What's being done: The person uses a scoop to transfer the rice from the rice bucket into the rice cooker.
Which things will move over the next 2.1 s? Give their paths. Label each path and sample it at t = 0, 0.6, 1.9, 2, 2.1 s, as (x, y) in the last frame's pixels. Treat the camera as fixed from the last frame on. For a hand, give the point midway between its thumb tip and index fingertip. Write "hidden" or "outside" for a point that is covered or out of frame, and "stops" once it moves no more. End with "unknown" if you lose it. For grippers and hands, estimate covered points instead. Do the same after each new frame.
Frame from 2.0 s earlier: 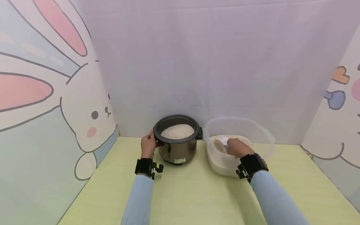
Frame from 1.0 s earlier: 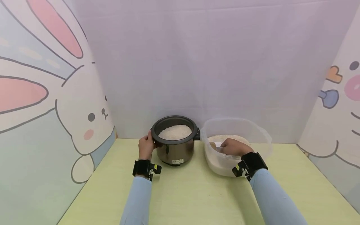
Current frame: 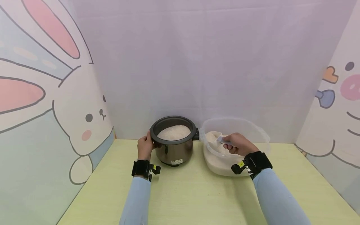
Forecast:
white plastic rice scoop: (217, 139) (220, 133) (205, 112) (202, 112) (199, 112)
right hand: (224, 139) (228, 134) (213, 118) (210, 118) (207, 118)

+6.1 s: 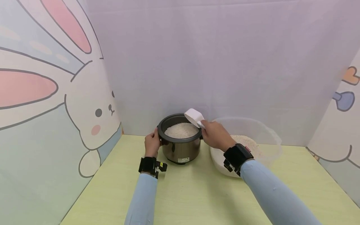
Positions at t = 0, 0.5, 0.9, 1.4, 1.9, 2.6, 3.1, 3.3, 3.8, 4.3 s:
white plastic rice scoop: (196, 119) (208, 115) (227, 122) (241, 136) (242, 148) (239, 150) (233, 150) (230, 150) (227, 148) (227, 144)
right hand: (205, 128) (216, 124) (234, 132) (247, 145) (250, 148) (249, 148) (245, 151) (242, 151) (233, 149) (235, 143)

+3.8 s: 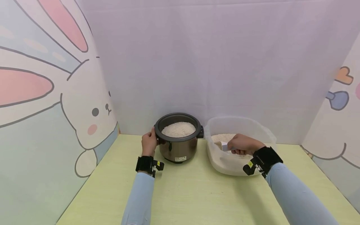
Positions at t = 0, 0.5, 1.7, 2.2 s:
white plastic rice scoop: (223, 146) (224, 143) (232, 125) (224, 110)
right hand: (230, 148) (232, 142) (241, 126) (231, 112)

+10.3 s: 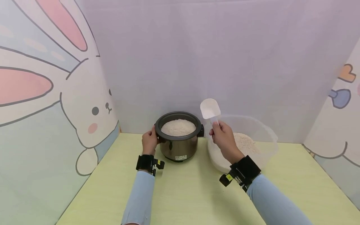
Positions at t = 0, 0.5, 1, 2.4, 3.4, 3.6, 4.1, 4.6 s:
white plastic rice scoop: (212, 114) (209, 128) (205, 143) (200, 164) stops
right hand: (214, 125) (209, 137) (202, 152) (196, 169) (199, 169) (200, 168) (201, 169) (205, 173)

